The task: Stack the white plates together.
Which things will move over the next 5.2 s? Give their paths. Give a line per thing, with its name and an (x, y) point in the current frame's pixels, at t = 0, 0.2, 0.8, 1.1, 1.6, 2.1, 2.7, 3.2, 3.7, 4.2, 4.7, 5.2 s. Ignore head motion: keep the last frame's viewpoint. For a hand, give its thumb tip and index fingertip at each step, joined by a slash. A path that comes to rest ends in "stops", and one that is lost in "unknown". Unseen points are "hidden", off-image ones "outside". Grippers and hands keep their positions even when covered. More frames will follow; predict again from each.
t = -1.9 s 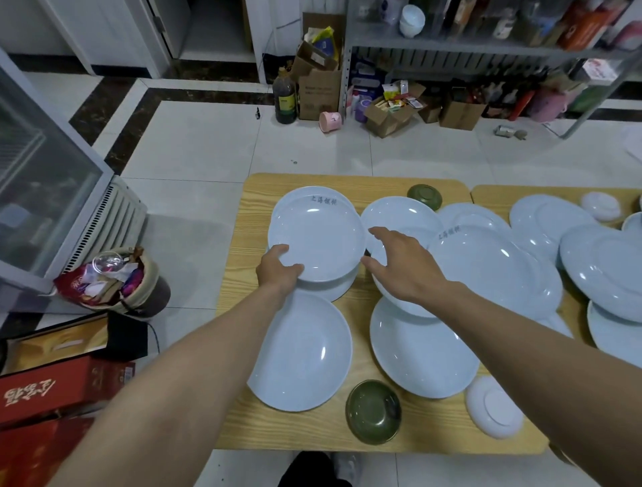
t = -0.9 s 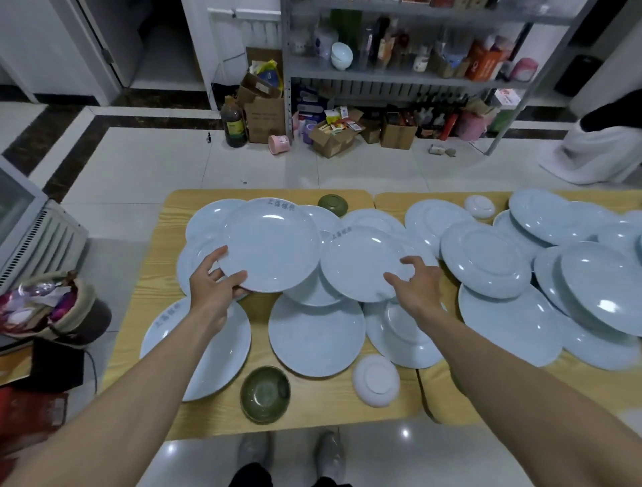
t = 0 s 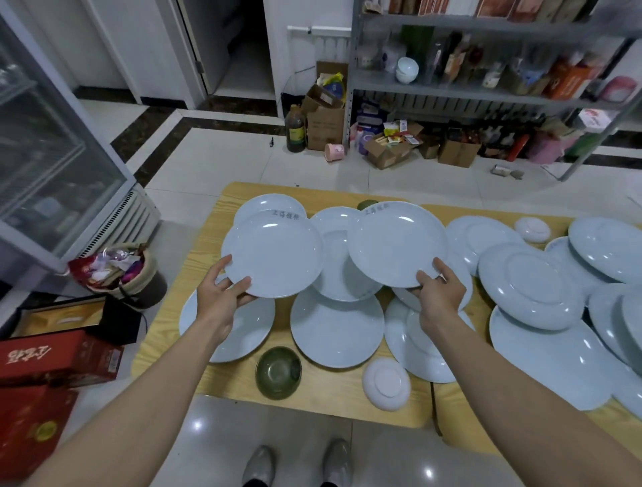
white plate with lettering: (271, 254) (249, 261) (203, 309) (219, 321) (219, 318) (195, 320) hidden hidden hidden hidden hidden hidden
white plate with lettering: (398, 244) (376, 240) (313, 269) (301, 287) (273, 300) (248, 313) (232, 315) (230, 315) (224, 309) stops
left hand: (252, 279)/(233, 256) (225, 288)/(203, 262) (174, 332)/(153, 303) (190, 340)/(173, 309) (198, 340)/(185, 308) (191, 338)/(185, 306) (184, 335)/(183, 306) (182, 335)/(183, 303) (221, 309)/(224, 281) (359, 325)/(358, 280) (444, 306)/(444, 261) (442, 271)/(430, 245)
right hand: (416, 275)/(433, 260) (395, 268)/(430, 252) (329, 301)/(363, 282) (314, 318)/(351, 298) (289, 325)/(323, 304) (265, 328)/(294, 308) (263, 333)/(283, 318) (257, 337)/(278, 317) (264, 322)/(283, 287) (410, 338)/(430, 290) (477, 317)/(500, 271) (472, 279)/(493, 247)

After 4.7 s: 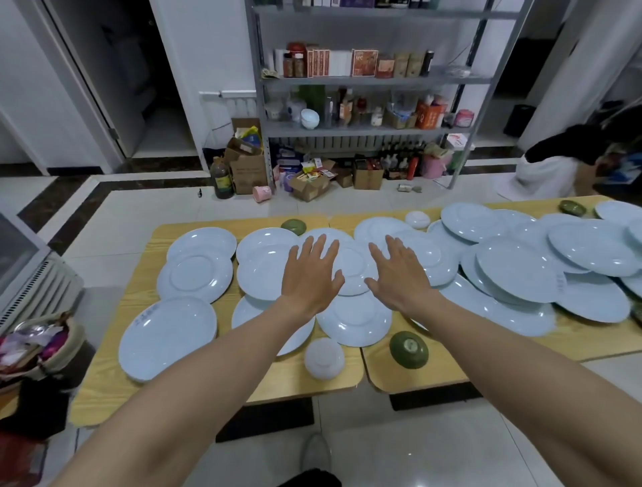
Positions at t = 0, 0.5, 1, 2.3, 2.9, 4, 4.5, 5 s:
white plate with lettering: (349, 266) (349, 266) (344, 268) (366, 210) (372, 207) (362, 212) (340, 228) (326, 234)
left hand: (338, 268)/(332, 237) (344, 253)/(333, 237) (340, 249)/(324, 239) (349, 193)/(342, 186) (346, 198)/(336, 194) (301, 246)/(293, 231) (262, 279)/(250, 268) (248, 294)/(238, 282)
right hand: (365, 273)/(373, 237) (365, 253)/(376, 229) (363, 257)/(370, 253) (382, 216)/(395, 208) (394, 224)/(401, 222) (378, 230)/(389, 222) (356, 245)/(364, 233) (342, 247)/(348, 236)

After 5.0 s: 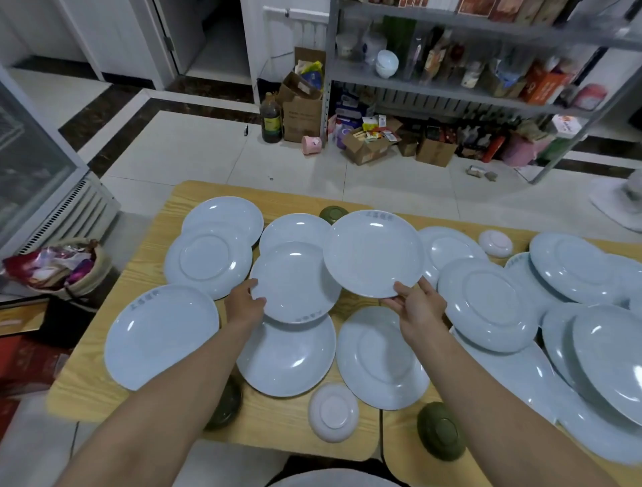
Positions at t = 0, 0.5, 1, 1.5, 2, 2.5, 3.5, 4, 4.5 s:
white plate with lettering: (374, 253) (360, 254) (331, 301) (280, 316) (247, 319) (209, 327) (176, 334) (170, 334) (168, 333)
white plate with lettering: (295, 282) (285, 288) (218, 367) (126, 386) (122, 360) (111, 355) hidden hidden hidden
left hand: (262, 300)/(254, 281) (255, 302)/(242, 279) (191, 379)/(162, 350) (113, 403)/(87, 380) (113, 379)/(100, 359) (115, 367)/(105, 353) (108, 363)/(109, 354) (104, 362)/(109, 354) (99, 365)/(107, 355)
right hand: (392, 284)/(403, 267) (381, 292)/(402, 274) (355, 356)/(384, 328) (296, 371)/(331, 342) (249, 369)/(289, 344) (211, 367)/(251, 343) (190, 355)/(220, 330) (187, 356)/(217, 329) (184, 363)/(214, 334)

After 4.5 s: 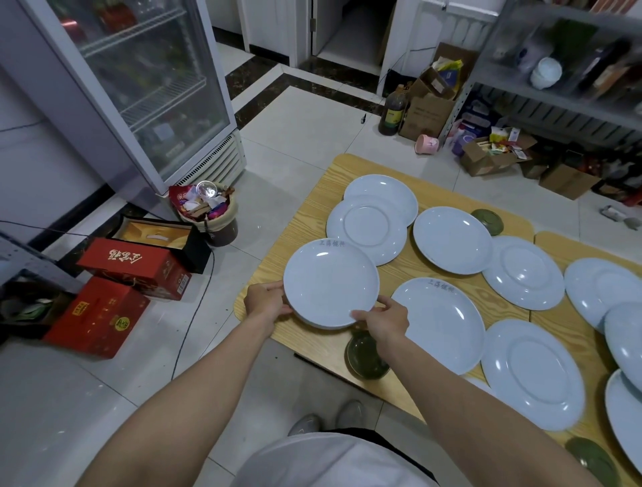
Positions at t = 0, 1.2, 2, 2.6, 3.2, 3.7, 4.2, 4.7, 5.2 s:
white plate with lettering: (366, 228) (366, 228) (369, 228) (366, 235) (386, 189) (418, 187) (410, 195) (413, 189) (435, 189)
left hand: (281, 290)/(285, 284) (391, 207)/(381, 176) (358, 206)/(347, 189) (354, 221)/(341, 215) (369, 181)/(357, 168) (385, 160)/(380, 167) (377, 199)/(364, 180) (378, 189)/(365, 171) (357, 207)/(351, 194)
right hand: (351, 312)/(372, 296) (422, 222)/(437, 184) (390, 218)/(409, 217) (385, 231)/(395, 231) (406, 192)/(427, 182) (441, 203)/(469, 198) (461, 221)/(473, 202) (432, 209)/(438, 203) (442, 208)/(452, 203)

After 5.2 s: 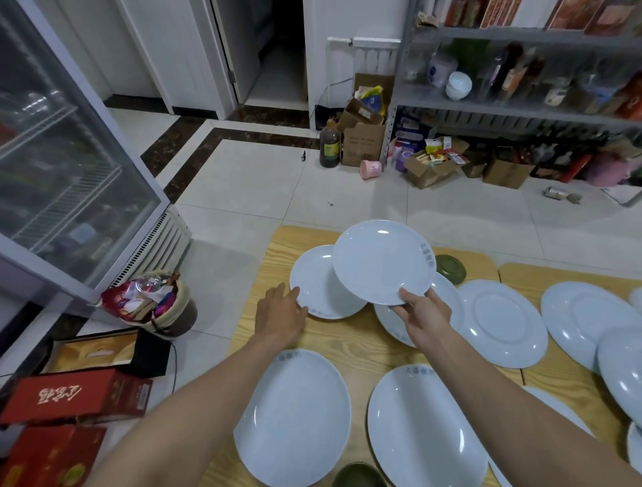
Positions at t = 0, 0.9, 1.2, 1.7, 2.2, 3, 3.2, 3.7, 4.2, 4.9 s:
white plate with lettering: (384, 262) (375, 261) (375, 260) (389, 292) (371, 344) (355, 369) (346, 369) (312, 389) (300, 408) (296, 407)
white plate with lettering: (321, 283) (321, 286) (315, 280) (302, 321) (285, 363) (289, 400) (287, 402) (275, 421) (280, 455) hidden
left hand: (304, 303)/(295, 285) (305, 305)/(294, 280) (305, 305)/(281, 276) (294, 367)/(257, 332) (265, 426)/(227, 385) (258, 456)/(227, 413) (255, 454)/(224, 413) (250, 452)/(225, 413) (248, 454)/(232, 416) (244, 456)/(233, 416)
right hand: (396, 291)/(406, 279) (387, 288)/(398, 276) (392, 287)/(405, 274) (426, 332)/(443, 304) (404, 396)/(426, 363) (381, 424)/(408, 393) (372, 421)/(398, 392) (338, 433)/(362, 402) (327, 449)/(351, 414) (326, 448)/(344, 418)

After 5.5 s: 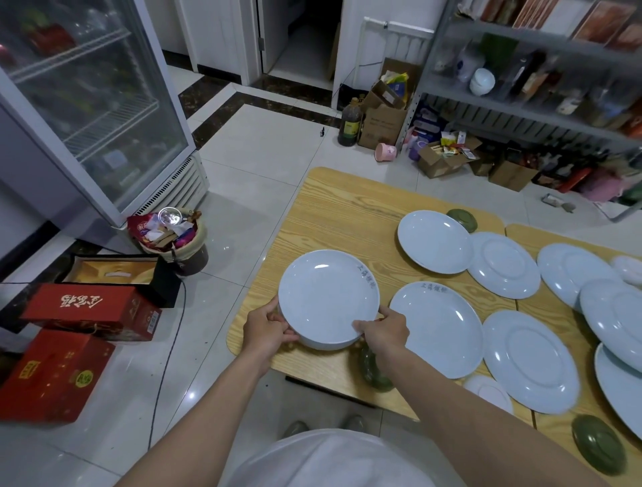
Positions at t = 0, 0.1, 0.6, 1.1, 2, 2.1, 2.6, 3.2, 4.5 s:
left hand: (288, 323)/(277, 293) (285, 323)/(283, 293) (377, 272)/(372, 240) (469, 276)/(457, 237) (453, 274)/(440, 244) (448, 270)/(436, 241) (427, 256)/(418, 239) (416, 259)/(407, 246) (414, 270)/(399, 245)
right hand: (351, 322)/(373, 305) (356, 319)/(374, 308) (399, 290)/(415, 251) (485, 287)/(502, 242) (485, 290)/(492, 252) (480, 286)/(487, 249) (471, 281)/(477, 252) (468, 279)/(472, 256) (470, 349)/(471, 334)

